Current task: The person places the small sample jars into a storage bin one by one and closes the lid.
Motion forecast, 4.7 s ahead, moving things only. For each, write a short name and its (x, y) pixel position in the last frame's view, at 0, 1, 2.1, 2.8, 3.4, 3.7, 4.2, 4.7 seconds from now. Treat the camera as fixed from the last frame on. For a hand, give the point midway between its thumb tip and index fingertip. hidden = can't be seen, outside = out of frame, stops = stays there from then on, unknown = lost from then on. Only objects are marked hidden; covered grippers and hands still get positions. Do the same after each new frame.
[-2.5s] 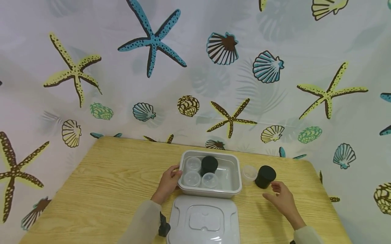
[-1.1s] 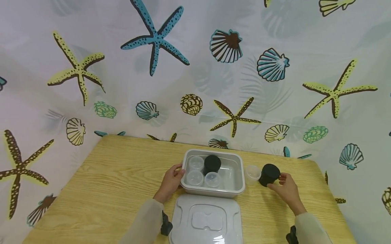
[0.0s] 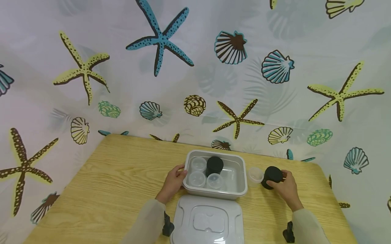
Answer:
black sample jar: (272, 178) (274, 181) (273, 188) (271, 191) (268, 186) (266, 183) (263, 178) (259, 173)
right hand: (257, 170) (258, 172) (257, 179) (256, 181) unknown

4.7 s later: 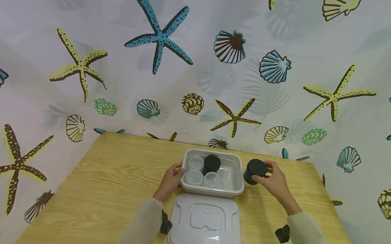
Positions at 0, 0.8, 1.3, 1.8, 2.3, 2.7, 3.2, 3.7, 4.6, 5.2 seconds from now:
black sample jar: (255, 171) (247, 165) (241, 163) (237, 162) (235, 164) (234, 166) (233, 166) (232, 167) (227, 171) (227, 171)
right hand: (242, 164) (234, 158) (229, 156) (225, 155) (223, 157) (221, 158) (221, 159) (220, 160) (225, 160) (233, 162)

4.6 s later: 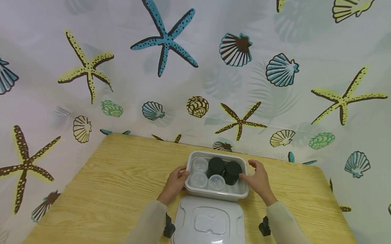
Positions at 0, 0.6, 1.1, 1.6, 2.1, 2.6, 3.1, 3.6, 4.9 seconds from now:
right hand: (230, 163) (238, 165) (240, 167) (240, 169) (239, 170) (240, 172) (242, 171) (243, 169) (244, 167)

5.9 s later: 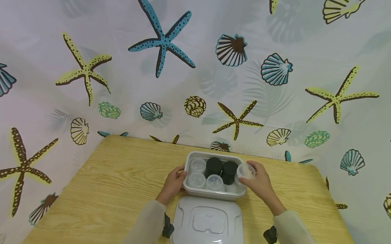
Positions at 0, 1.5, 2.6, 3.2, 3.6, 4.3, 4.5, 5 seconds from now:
clear plastic sample jar: (246, 173) (232, 181) stops
left hand: (178, 165) (178, 165) (178, 165) (178, 165) (177, 164) (169, 160) (164, 161) (157, 169)
right hand: (229, 165) (216, 174) (216, 174) (217, 174) (217, 173) (224, 171) (229, 172) (236, 180)

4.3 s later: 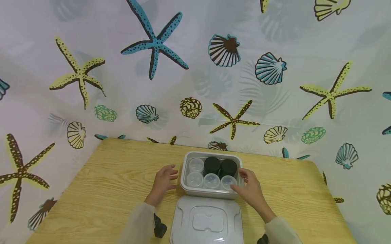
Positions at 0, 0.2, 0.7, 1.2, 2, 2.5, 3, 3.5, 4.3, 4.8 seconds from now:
white storage bin lid: (206, 221) (206, 221) (206, 221) (206, 221) (206, 221) (205, 223) (206, 225) (204, 227) (204, 229) (207, 224)
left hand: (165, 161) (161, 162) (154, 171) (156, 183) (161, 194) (164, 199) (168, 203) (169, 207) (165, 206) (166, 201)
right hand: (220, 172) (226, 172) (233, 180) (233, 195) (228, 204) (227, 205) (224, 208) (225, 211) (225, 214) (228, 209)

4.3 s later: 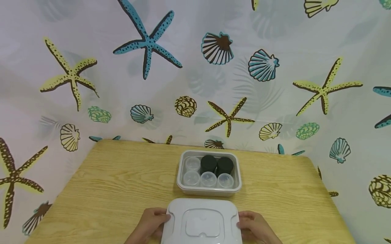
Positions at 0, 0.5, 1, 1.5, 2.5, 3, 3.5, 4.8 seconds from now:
white storage bin lid: (203, 226) (205, 221) (208, 214) (212, 203) (211, 172) (211, 166) stops
left hand: (163, 206) (164, 200) (167, 194) (169, 187) (173, 162) stops
right hand: (223, 210) (225, 205) (227, 198) (229, 187) (227, 163) (224, 159) (224, 159) (223, 162)

